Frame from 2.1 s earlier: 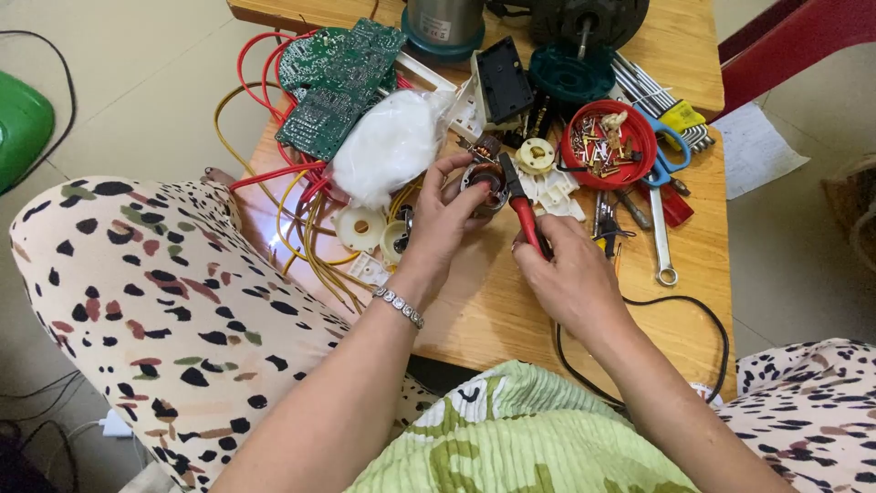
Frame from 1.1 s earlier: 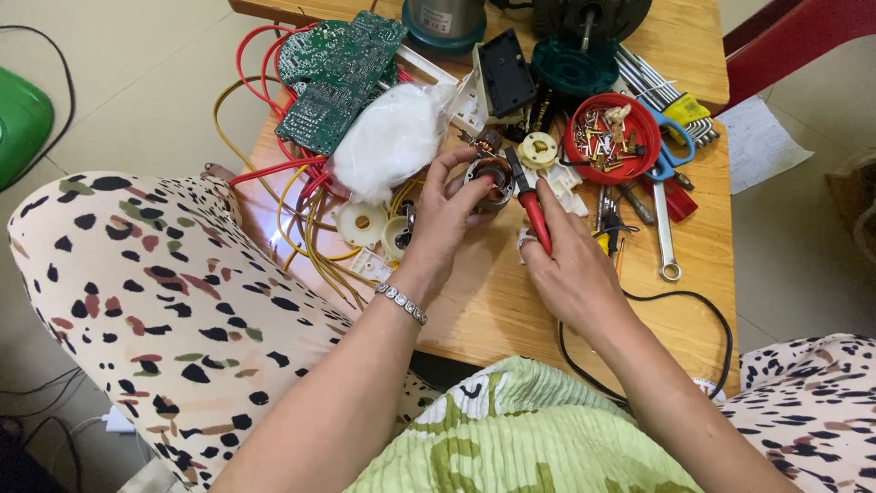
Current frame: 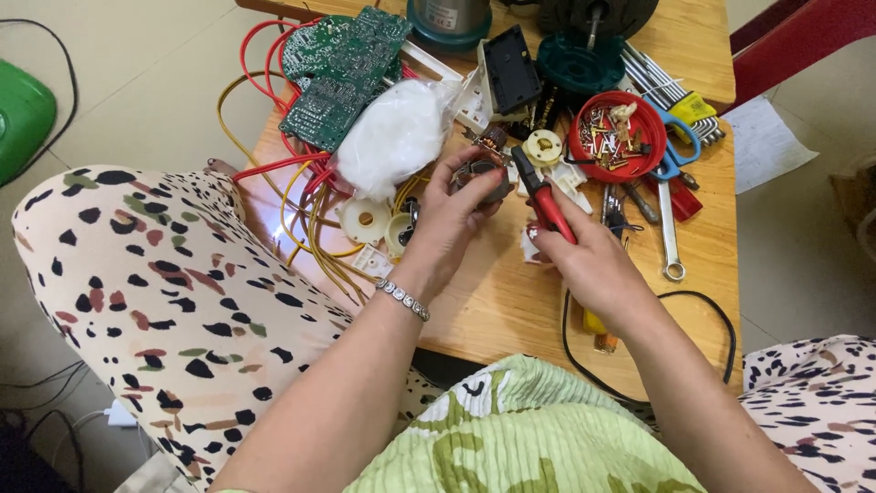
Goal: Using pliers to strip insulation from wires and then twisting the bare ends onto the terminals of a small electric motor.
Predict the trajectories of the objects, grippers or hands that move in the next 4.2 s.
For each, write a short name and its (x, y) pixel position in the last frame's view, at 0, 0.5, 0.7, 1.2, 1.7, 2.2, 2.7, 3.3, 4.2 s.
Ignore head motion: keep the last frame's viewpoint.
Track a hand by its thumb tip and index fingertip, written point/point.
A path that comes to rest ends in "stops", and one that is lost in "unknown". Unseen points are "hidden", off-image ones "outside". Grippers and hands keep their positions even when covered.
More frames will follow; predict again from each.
red and black cutting pliers: (546, 207) (555, 220) (557, 220) (555, 224) (553, 223) (581, 206) (566, 240) (555, 245) (550, 255)
right hand: (531, 237)/(543, 190) (557, 254)/(560, 192) (559, 252)/(562, 190) (555, 255)/(560, 192) (561, 259)/(560, 189) (581, 242)/(588, 197) (568, 242)/(544, 239) (565, 249)/(538, 246) (562, 258)/(536, 258)

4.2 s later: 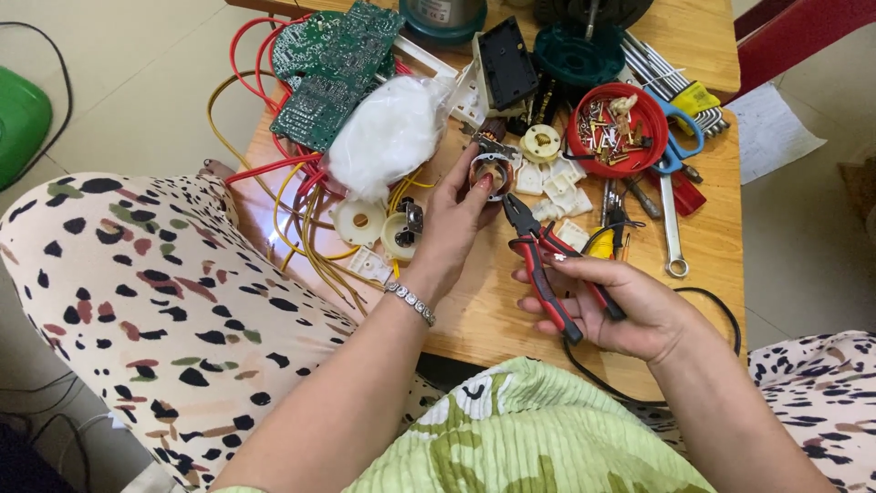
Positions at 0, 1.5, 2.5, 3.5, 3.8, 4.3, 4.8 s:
red and black cutting pliers: (546, 257) (546, 261) (552, 256) (551, 255) (551, 248) (559, 242) (551, 250)
left hand: (488, 179)/(472, 142) (483, 180)/(484, 133) (489, 181)/(481, 143) (494, 184)/(483, 146) (499, 183)/(469, 156) stops
right hand: (558, 260)/(532, 260) (554, 266)/(536, 265) (561, 264)/(537, 261) (556, 260)/(537, 255) (551, 256)/(537, 248) (557, 251)/(541, 243) (555, 258)/(536, 253)

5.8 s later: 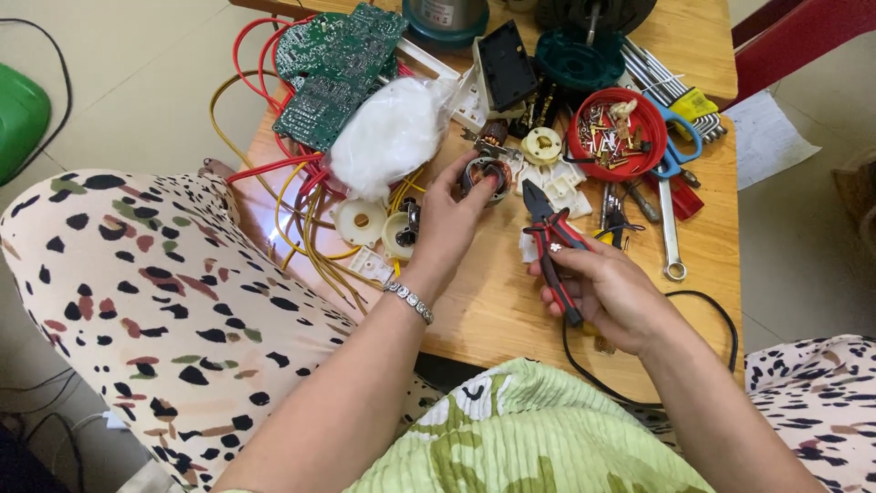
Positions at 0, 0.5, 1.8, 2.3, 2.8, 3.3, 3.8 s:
red and black cutting pliers: (556, 244) (671, 186) (655, 234) stops
small motor stator with copper windings: (486, 179) (504, 196) (494, 189) (478, 192) (494, 182) (497, 186) (493, 200)
left hand: (501, 182)/(480, 153) (507, 180)/(509, 168) (494, 178)/(489, 168) (463, 164)/(489, 177) (493, 166)/(478, 161) (477, 168)/(488, 172) (474, 176)/(494, 171)
right hand: (555, 250)/(541, 243) (659, 203)/(692, 179) (606, 208)/(638, 160) (582, 220)/(585, 209) (557, 216)/(561, 212) (556, 194)/(547, 188) (509, 192)/(506, 179)

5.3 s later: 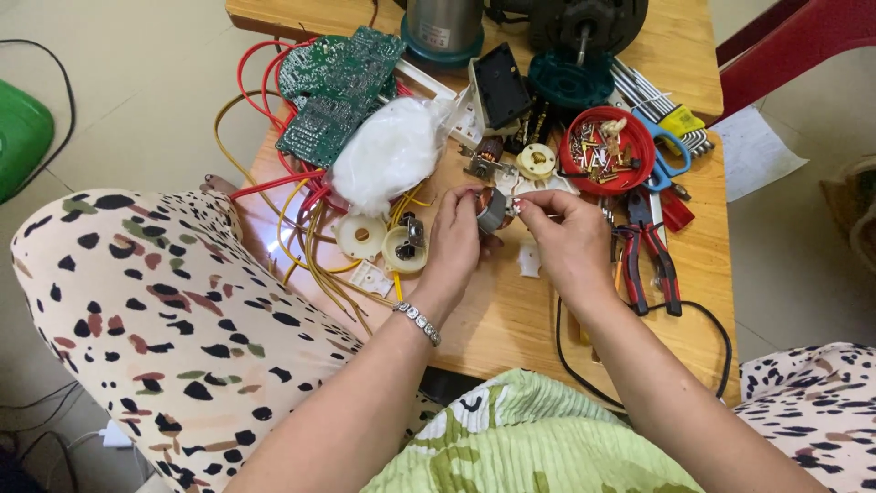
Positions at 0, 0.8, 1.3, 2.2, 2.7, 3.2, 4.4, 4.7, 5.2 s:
right hand: (526, 211)/(521, 202) (510, 230)/(509, 222) (515, 225)/(515, 220) (520, 224)/(518, 215) (515, 222)/(514, 215) (523, 215)/(519, 210) (526, 214)/(526, 211) (510, 219)/(510, 214) (516, 217)/(517, 213)

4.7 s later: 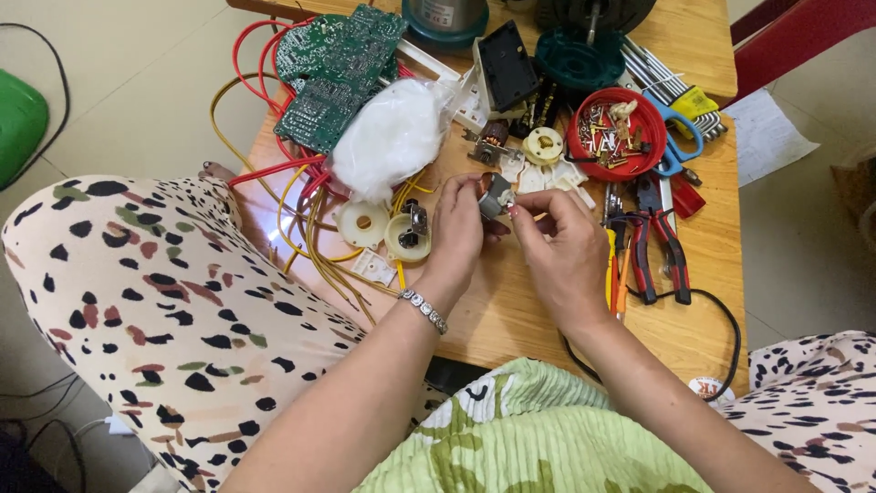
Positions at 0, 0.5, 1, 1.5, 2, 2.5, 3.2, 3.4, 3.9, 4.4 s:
small motor stator with copper windings: (494, 196) (496, 199) (495, 199) (498, 199) (492, 195) (500, 199) (508, 197) (506, 197) (511, 198) (513, 201)
left hand: (469, 184)/(485, 180) (473, 187)/(487, 184) (467, 188)/(483, 184) (474, 184)/(491, 182) (462, 185)/(475, 183) (520, 181)/(497, 174) (540, 206)/(517, 171) (536, 201)/(503, 167) (537, 207)/(513, 181) (538, 212)/(515, 185)
right hand: (516, 212)/(516, 206) (522, 210)/(524, 206) (513, 221)/(513, 216) (523, 212)/(523, 204) (501, 228)/(501, 222) (528, 213)/(528, 208) (551, 206)/(549, 203) stops

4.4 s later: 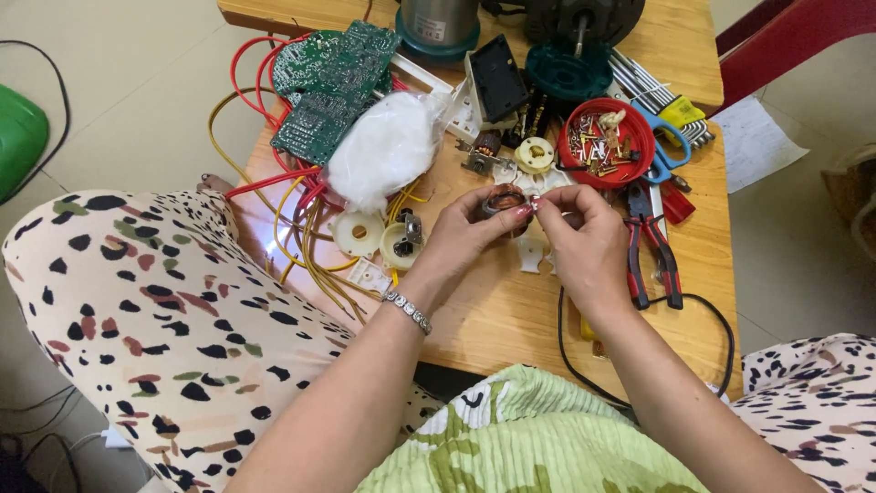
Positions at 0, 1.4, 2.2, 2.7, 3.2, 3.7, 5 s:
left hand: (529, 219)/(508, 193) (529, 214)/(504, 190) (535, 214)/(514, 187) (528, 211)/(512, 186) (527, 215)/(501, 185) (529, 217)/(502, 185) (517, 205)/(488, 186)

